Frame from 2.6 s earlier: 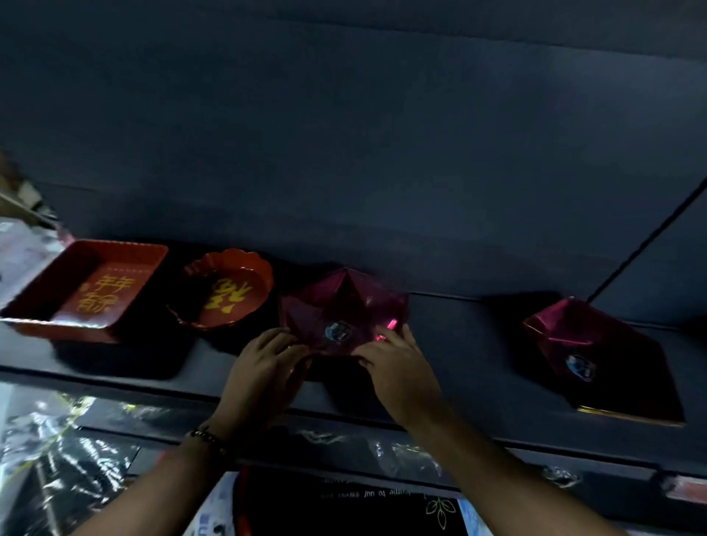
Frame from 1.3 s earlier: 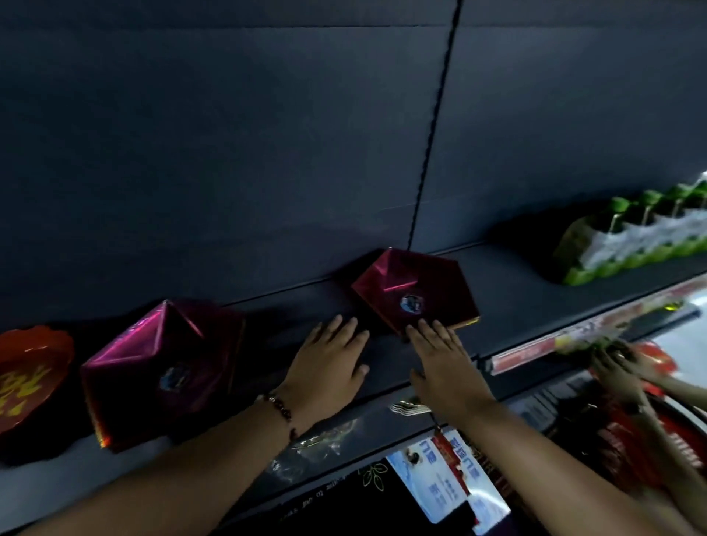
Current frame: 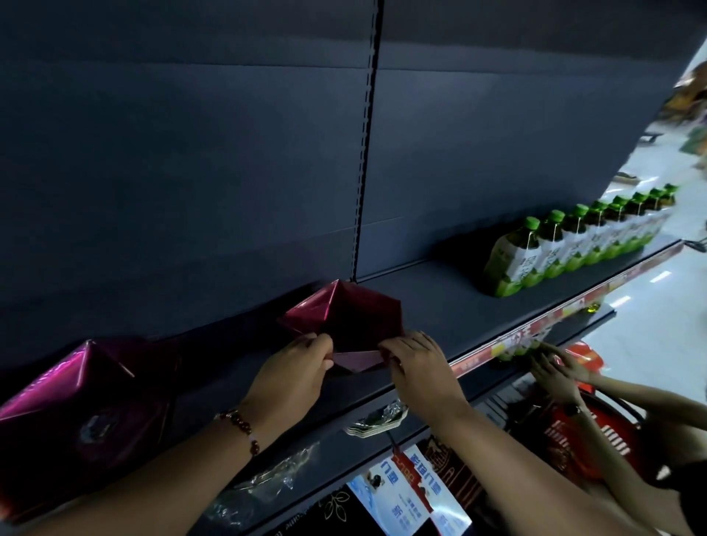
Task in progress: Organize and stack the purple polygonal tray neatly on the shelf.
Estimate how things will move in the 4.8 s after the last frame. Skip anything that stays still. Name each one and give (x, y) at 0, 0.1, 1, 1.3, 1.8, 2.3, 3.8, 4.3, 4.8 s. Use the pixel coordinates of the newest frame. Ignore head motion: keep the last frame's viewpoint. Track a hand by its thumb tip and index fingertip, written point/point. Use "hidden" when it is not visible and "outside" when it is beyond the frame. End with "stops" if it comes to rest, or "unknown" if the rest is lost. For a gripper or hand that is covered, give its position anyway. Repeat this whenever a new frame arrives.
purple polygonal tray: (347, 323) (342, 323) (80, 411) (87, 416) (87, 416) (87, 416) hidden hidden hidden
left hand: (330, 357)/(325, 361) (320, 358)/(322, 358) outside/(12, 503) outside/(28, 512) (217, 481)/(216, 412) (326, 391)/(326, 374) outside/(26, 505) (193, 457)/(184, 404) (291, 431)/(301, 409)
right hand: (391, 359)/(378, 343) (386, 358)/(371, 342) (106, 459)/(81, 459) (91, 483)/(86, 435) (291, 440)/(286, 381) (388, 392)/(378, 349) (100, 475)/(84, 444) (238, 446)/(237, 385) (361, 408)/(350, 372)

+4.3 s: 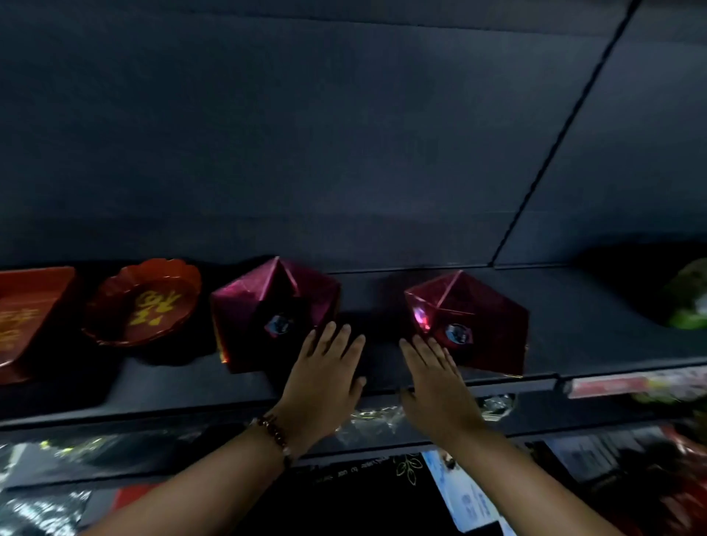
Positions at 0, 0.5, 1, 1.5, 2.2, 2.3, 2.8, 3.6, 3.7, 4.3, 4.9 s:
purple polygonal tray: (467, 323) (467, 323) (474, 324) (398, 306) (280, 312) (280, 312) (280, 312) (280, 312) (280, 312) hidden hidden
dark red polygonal tray: hidden hidden hidden (474, 332) (474, 332) (474, 332) (474, 332) (470, 336) (462, 334) (283, 310) (281, 313)
left hand: (364, 371)/(360, 327) (430, 382)/(441, 367) (459, 352)/(459, 351) (381, 348)/(381, 347) (243, 374)/(244, 357) (250, 385)/(248, 354) (400, 408)/(403, 364) (461, 380)/(450, 369) (455, 373)/(443, 364) (258, 364)/(258, 362) (140, 475)/(167, 427)
right hand: (398, 376)/(404, 326) (505, 386)/(498, 350) (513, 369)/(501, 358) (443, 347)/(429, 333) (305, 360)/(295, 329) (307, 371)/(298, 330) (440, 394)/(440, 347) (519, 389)/(503, 375) (514, 379)/(500, 364) (322, 347)/(311, 337) (211, 460)/(226, 404)

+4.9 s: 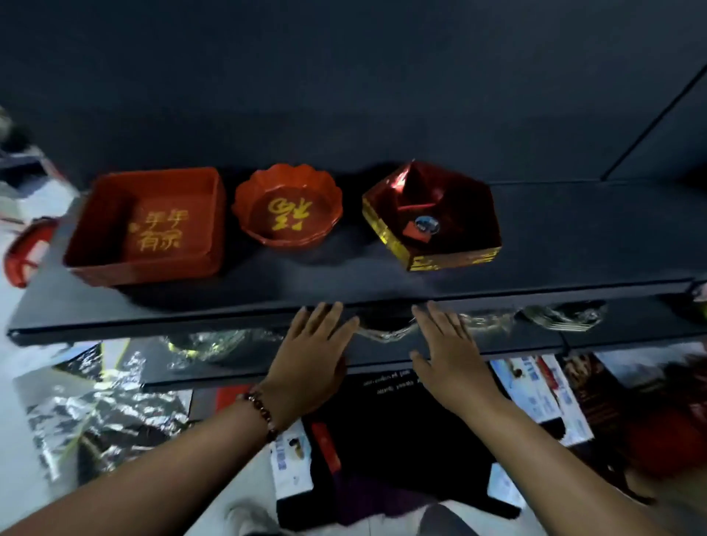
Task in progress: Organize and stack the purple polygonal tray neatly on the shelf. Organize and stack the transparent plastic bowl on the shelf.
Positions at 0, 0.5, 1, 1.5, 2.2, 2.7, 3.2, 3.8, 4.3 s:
wrapped purple transparent bowl: hidden (304, 327) (296, 328) (273, 394) (279, 410) (299, 358) (299, 358) (299, 358) hidden
wrapped purple transparent bowl: hidden (375, 298) (375, 298) (375, 298) (375, 298) (375, 298) (370, 307) (309, 337) (296, 343)
left hand: (345, 356)/(351, 319) (333, 377)/(332, 352) (303, 365)/(301, 351) (288, 409)/(289, 408) (282, 419)/(288, 414) (319, 370)/(316, 348) (363, 332)/(360, 339) (298, 364)/(298, 354) (297, 367)/(287, 354)
right hand: (414, 342)/(416, 296) (373, 377)/(373, 345) (353, 376)/(354, 351) (320, 402)/(320, 377) (340, 445)/(345, 411) (375, 373)/(380, 343) (391, 339)/(389, 328) (331, 360)/(324, 354) (317, 358)/(308, 345)

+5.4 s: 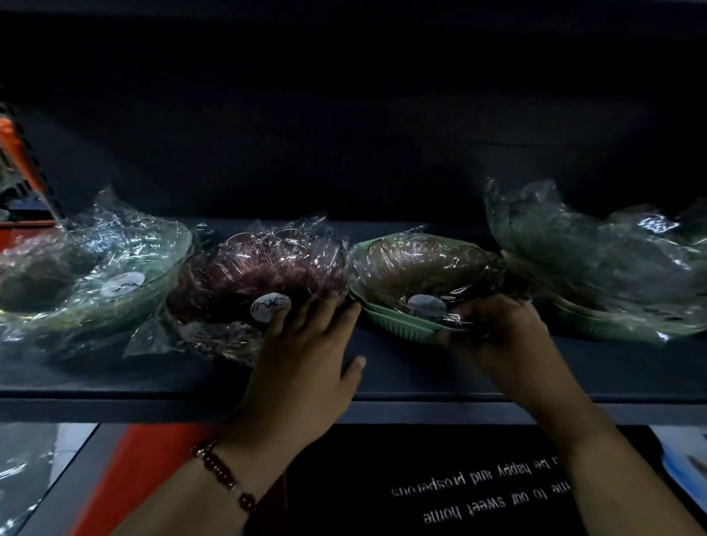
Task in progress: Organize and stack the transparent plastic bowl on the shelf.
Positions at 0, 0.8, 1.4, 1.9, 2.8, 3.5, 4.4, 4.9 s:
wrapped purple transparent bowl: (425, 279) (439, 306) (388, 250) (243, 282) (250, 272) stops
wrapped clear green bowl: (602, 260) (602, 260) (602, 260) (602, 260) (602, 260) (602, 260) (538, 247) (592, 245)
left hand: (362, 362)/(353, 308) (432, 322)/(414, 244) (357, 317)/(332, 285) (195, 330)/(183, 312) (275, 372)/(262, 286) (665, 279)/(691, 202) (529, 306)/(566, 287) (562, 264)/(580, 244)
right hand: (432, 337)/(443, 329) (514, 277)/(521, 285) (439, 332)/(433, 290) (283, 341)/(254, 307) (294, 371)/(313, 291) outside (681, 321)/(666, 312) outside

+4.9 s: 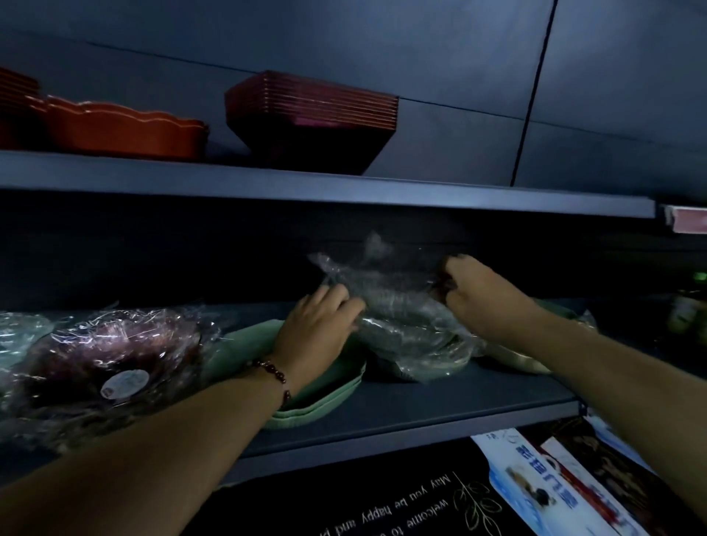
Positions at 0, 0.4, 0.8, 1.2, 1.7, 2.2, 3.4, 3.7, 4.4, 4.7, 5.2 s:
wrapped clear green bowl: (392, 309) (399, 309) (267, 308) (31, 317) outside outside outside outside hidden hidden hidden
wrapped clear green bowl: hidden hidden (366, 344) hidden hidden hidden (382, 321) (302, 321) outside outside outside
left hand: (348, 327)/(353, 313) (355, 338)/(333, 262) (164, 368)/(161, 353) outside outside outside (353, 358)/(360, 349) (254, 372)/(264, 357) outside outside outside
right hand: (441, 287)/(439, 286) (453, 345)/(443, 335) (278, 355)/(256, 351) outside outside outside (415, 365)/(409, 321) (370, 351)/(392, 277) outside outside outside

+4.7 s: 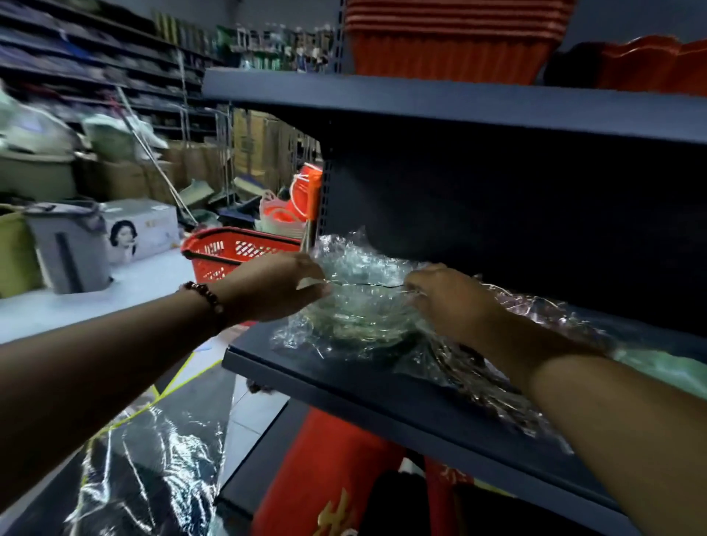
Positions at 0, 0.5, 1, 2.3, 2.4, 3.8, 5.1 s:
wrapped purple transparent bowl: outside outside outside outside outside (543, 340) (624, 373)
left hand: (327, 286)/(322, 285) (326, 303)/(334, 273) outside outside outside (491, 375)/(499, 370) outside
right hand: (413, 290)/(404, 290) (380, 335)/(390, 278) outside outside outside (590, 401)/(563, 390) outside

